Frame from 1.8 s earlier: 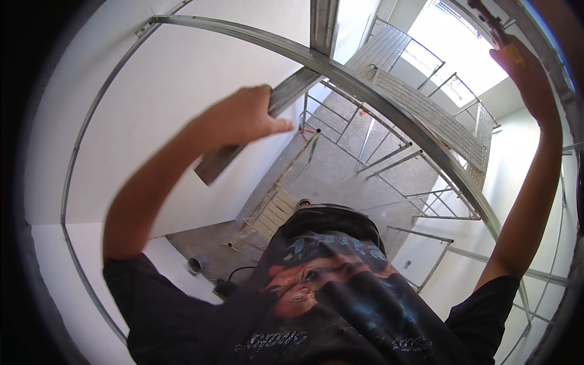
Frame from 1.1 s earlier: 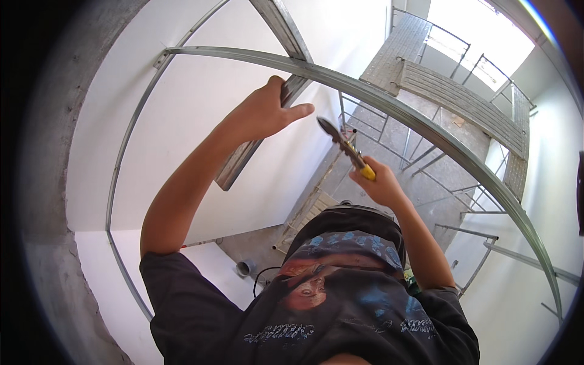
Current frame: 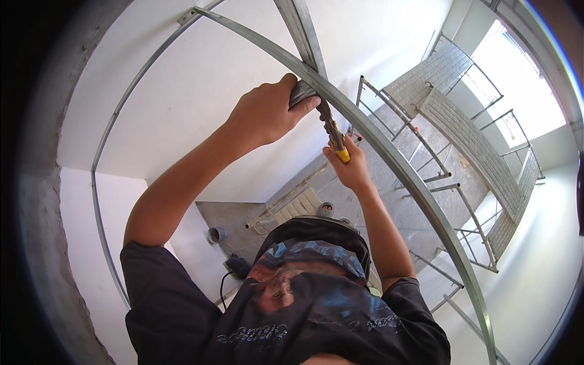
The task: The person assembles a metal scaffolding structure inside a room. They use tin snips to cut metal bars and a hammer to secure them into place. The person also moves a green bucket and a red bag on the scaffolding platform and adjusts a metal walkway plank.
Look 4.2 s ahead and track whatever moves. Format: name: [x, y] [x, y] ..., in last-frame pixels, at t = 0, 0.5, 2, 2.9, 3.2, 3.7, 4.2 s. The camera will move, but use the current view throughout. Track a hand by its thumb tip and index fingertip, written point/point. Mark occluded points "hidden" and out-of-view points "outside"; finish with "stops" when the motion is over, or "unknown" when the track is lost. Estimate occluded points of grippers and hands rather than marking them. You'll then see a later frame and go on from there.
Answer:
yellow-handled tin snips: [336, 140] [330, 140] [329, 129] [378, 179] [381, 178] [340, 159] [258, 209]
short metal channel piece: [299, 94] [298, 95] [240, 133] outside outside [253, 14] [253, 14]
left hand: [315, 99]/[287, 98] [317, 105]/[289, 102] [317, 126]/[295, 101] [334, 6]/[282, 1] [332, 1]/[287, 9] [292, 82]/[241, 53] [255, 192]/[259, 195]
right hand: [326, 149]/[335, 150] [320, 148]/[325, 143] [314, 130]/[317, 123] [367, 188]/[372, 184] [371, 188]/[376, 184] [328, 182]/[330, 168] [312, 205]/[314, 191]

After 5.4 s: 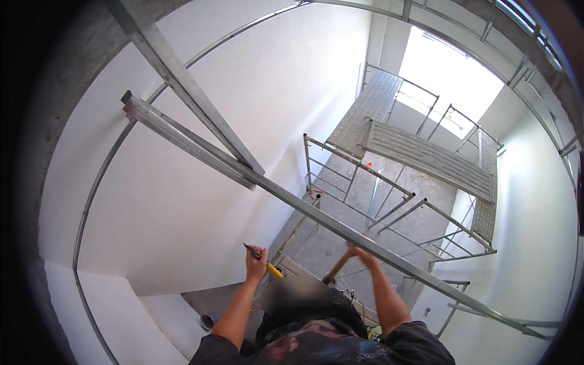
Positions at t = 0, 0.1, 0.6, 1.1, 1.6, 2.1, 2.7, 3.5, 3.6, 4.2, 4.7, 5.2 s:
yellow-handled tin snips: [262, 261] [266, 256] [199, 209] [183, 138] [186, 135] [185, 142] [185, 147] [187, 147] [188, 147] [192, 145] [173, 183] [220, 241]
wooden-handled claw hammer: [340, 264] [357, 254] [335, 315] [270, 274] [215, 245] [225, 239] [213, 243] [227, 248] [233, 246] [232, 255] [312, 309] [329, 327]
left hand: [265, 249]/[259, 249] [269, 246]/[266, 249] [206, 191]/[205, 188] [189, 140]/[203, 118] [193, 136]/[198, 122] [193, 138]/[197, 126] [191, 140]/[195, 127] [195, 140]/[198, 126] [195, 140]/[199, 126] [199, 137]/[202, 123] [177, 165]/[177, 145] [231, 230]/[240, 218]
right hand: [352, 245]/[353, 240] [372, 236]/[375, 229] [383, 307]/[387, 276] [296, 248]/[301, 245] [242, 208]/[246, 204] [256, 204]/[252, 206] [232, 201]/[230, 207] [254, 211]/[248, 208] [259, 210]/[254, 207] [263, 212]/[256, 207] [324, 287]/[322, 288] [318, 311]/[314, 312]

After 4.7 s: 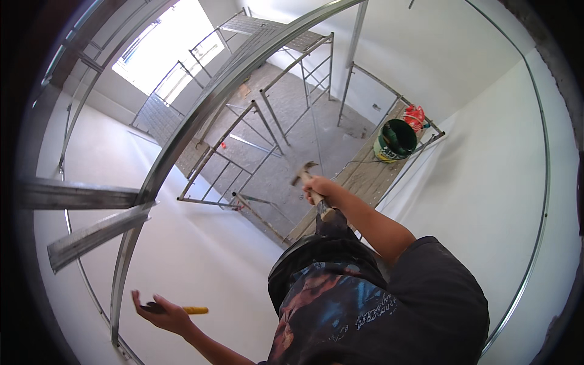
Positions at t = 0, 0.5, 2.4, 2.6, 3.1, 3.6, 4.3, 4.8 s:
yellow-handled tin snips: [169, 309] [232, 276] [386, 150] [392, 149] [417, 153] [430, 163] [428, 159] [421, 159]
wooden-handled claw hammer: [316, 193] [355, 191] hidden hidden [410, 162] stops
green electric drill: hidden [393, 143] [393, 143] [393, 143] [393, 143] [387, 140] [385, 98] [352, 138]
left hand: [152, 298]/[134, 293] [221, 261]/[211, 250] [394, 145]/[389, 150] [397, 137]/[392, 144] [422, 141]/[416, 152] [394, 140]/[384, 143] [378, 90]/[378, 92] [351, 129]/[347, 139]
right hand: [304, 186]/[305, 188] [340, 202]/[341, 206] [393, 202]/[390, 206] [397, 198]/[395, 203] [417, 155]/[417, 159] [426, 166]/[427, 168] [424, 161]/[425, 163] [412, 158]/[417, 164]

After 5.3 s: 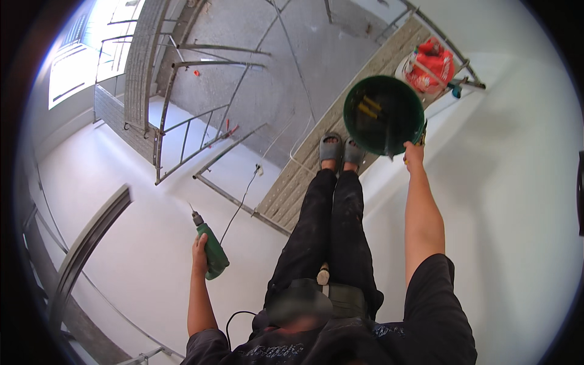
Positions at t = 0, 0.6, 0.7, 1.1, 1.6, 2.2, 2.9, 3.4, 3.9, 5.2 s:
yellow-handled tin snips: [423, 137] [426, 126] [418, 117] [348, 93] [327, 162] [308, 177] [251, 212] [269, 210] [270, 214] [338, 302]
green electric drill: [210, 248] [249, 276] [257, 277] [270, 266] [291, 233] [291, 208] stops
green bucket: [383, 115] [362, 134] [354, 134] [302, 131] [272, 165] [273, 180] [251, 236] [273, 236] stops
left hand: [205, 235]/[210, 234] [244, 265]/[247, 258] [253, 268]/[254, 260] [271, 255]/[268, 251] [307, 215]/[298, 210] [311, 198]/[310, 195] [333, 210]/[336, 206] [326, 221]/[328, 219] [330, 219]/[332, 216] [124, 309]/[109, 287]
right hand: [406, 142]/[410, 143] [407, 133]/[418, 124] [397, 129]/[408, 119] [343, 119]/[351, 113] [298, 150]/[302, 149] [289, 165]/[290, 163] [253, 218]/[250, 211] [276, 219]/[277, 214] [274, 219]/[278, 214] [341, 318]/[347, 304]

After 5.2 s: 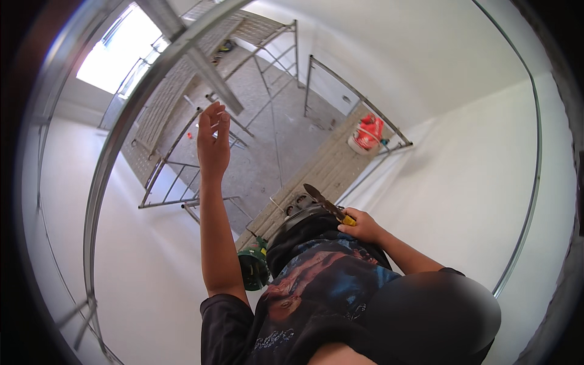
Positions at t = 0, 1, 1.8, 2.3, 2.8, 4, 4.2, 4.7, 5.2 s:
yellow-handled tin snips: [337, 212] [383, 174] [363, 140] [341, 124] [263, 175] [203, 265] [202, 270] [206, 278] [229, 272]
wooden-handled claw hammer: hidden [302, 214] [285, 235] [312, 247] [327, 273] [280, 278] hidden hidden hidden
red and white bag: [367, 134] [367, 134] [372, 133] [350, 122] [270, 183] [222, 264] [225, 267] [226, 270] [246, 267]
left hand: [229, 117]/[224, 108] [299, 224]/[292, 220] [286, 236]/[285, 240] [317, 254]/[319, 256] [337, 266]/[339, 268] [267, 269]/[264, 273] [265, 276]/[261, 279] [257, 277]/[253, 283] [264, 281]/[259, 292]
right hand: [341, 228]/[343, 218] [382, 182]/[387, 181] [367, 145]/[370, 145] [349, 133]/[349, 131] [274, 182]/[273, 179] [213, 265]/[210, 263] [213, 269]/[211, 268] [218, 277]/[217, 276] [238, 271]/[233, 265]

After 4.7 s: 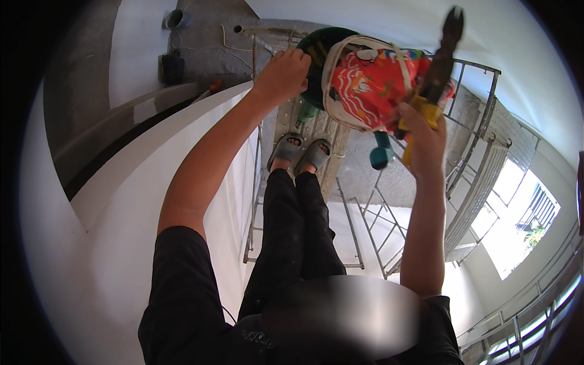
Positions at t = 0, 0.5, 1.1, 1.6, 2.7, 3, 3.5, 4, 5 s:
yellow-handled tin snips: [431, 91] [360, 57] [361, 214] [346, 252] outside outside outside outside outside
red and white bag: [376, 87] [328, 62] [336, 59] stops
left hand: [302, 77]/[302, 63] [282, 67]/[278, 43] [298, 268]/[288, 258] [268, 231]/[264, 228] [300, 268]/[295, 255] [314, 282]/[308, 267] [348, 316]/[350, 306] outside outside
right hand: [401, 104]/[403, 97] [345, 74]/[358, 72] [352, 226]/[362, 221] [334, 259]/[342, 257] outside outside outside outside outside

